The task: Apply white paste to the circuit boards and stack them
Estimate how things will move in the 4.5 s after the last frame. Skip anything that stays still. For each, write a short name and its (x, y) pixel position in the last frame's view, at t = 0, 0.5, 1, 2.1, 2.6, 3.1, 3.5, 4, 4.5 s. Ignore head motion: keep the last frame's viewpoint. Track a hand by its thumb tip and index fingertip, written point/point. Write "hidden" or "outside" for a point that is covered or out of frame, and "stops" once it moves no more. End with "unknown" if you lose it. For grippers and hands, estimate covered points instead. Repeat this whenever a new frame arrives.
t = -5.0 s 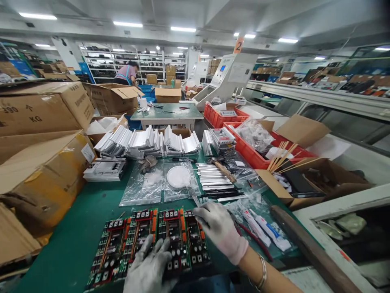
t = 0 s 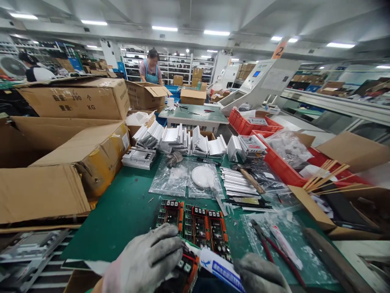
blue and white paste tube: hidden hidden (201, 249) (199, 238) (201, 235) (194, 235) (201, 238) (210, 239) (208, 239)
green and orange circuit board: (182, 271) (179, 267) (178, 246) (182, 248) (182, 249) (181, 250) (182, 248) (182, 243) (184, 241)
left hand: (178, 265)/(182, 256) (179, 266)/(182, 245) (168, 216)/(165, 215) (176, 242)/(178, 222) (174, 240)/(178, 224) (179, 241)/(178, 221) (176, 239)/(178, 222) (189, 273)/(185, 233) (190, 287)/(180, 235)

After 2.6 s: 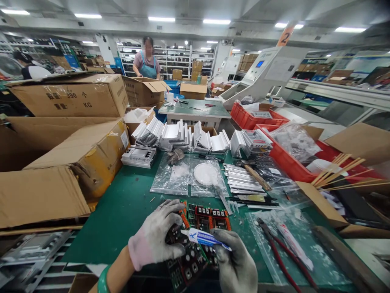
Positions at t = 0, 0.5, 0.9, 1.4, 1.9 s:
blue and white paste tube: (206, 238) (199, 240) (206, 242) (216, 243) (214, 243)
left hand: (177, 243)/(180, 226) (182, 244)/(181, 224) (179, 242)/(181, 224) (194, 279)/(188, 236) outside/(183, 239)
right hand: (218, 246)/(212, 237) (212, 247)/(205, 240) (219, 253)/(213, 246) (232, 247)/(224, 239) (225, 245)/(220, 240)

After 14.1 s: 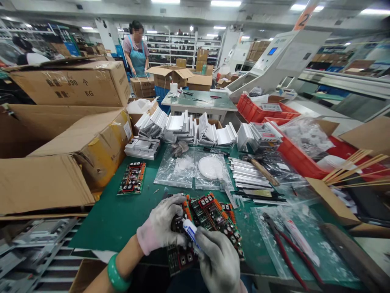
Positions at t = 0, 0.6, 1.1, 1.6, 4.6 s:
blue and white paste tube: (192, 233) (215, 243) (207, 237) (221, 238) (235, 259)
green and orange circuit board: (176, 199) (176, 199) (176, 199) (176, 199) (184, 273)
green and orange circuit board: (182, 238) (187, 237) (189, 235) (188, 233) (130, 175)
left hand: (188, 242)/(181, 217) (192, 264)/(189, 222) (193, 271)/(187, 228) (183, 257)/(188, 231) (177, 262)/(185, 248)
right hand: (203, 245)/(195, 238) (229, 254)/(224, 242) (219, 243)/(211, 235) (233, 244)/(230, 233) (253, 271)/(246, 258)

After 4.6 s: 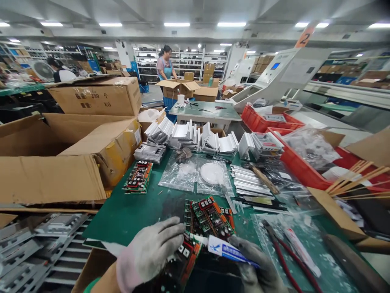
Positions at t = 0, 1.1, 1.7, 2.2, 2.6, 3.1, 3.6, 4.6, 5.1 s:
blue and white paste tube: (227, 251) (210, 253) (197, 239) (177, 235) (176, 235) (178, 240) (175, 239) (187, 242) (203, 247)
green and orange circuit board: (182, 262) (178, 262) (169, 241) (166, 244) (167, 245) (168, 247) (166, 245) (172, 239) (170, 239)
left hand: (176, 249)/(184, 239) (172, 251)/(182, 240) (161, 222)/(161, 217) (168, 238)/(168, 223) (168, 240)/(168, 224) (169, 244)/(170, 228) (172, 245)/(168, 226) (177, 272)/(172, 237) (176, 271)/(172, 240)
right hand: (243, 262)/(237, 251) (221, 265)/(217, 254) (204, 246)/(202, 235) (188, 247)/(178, 242) (187, 242)/(178, 238) (186, 245)/(181, 239) (185, 247)/(178, 243) (195, 244)/(190, 239) (214, 251)/(211, 237)

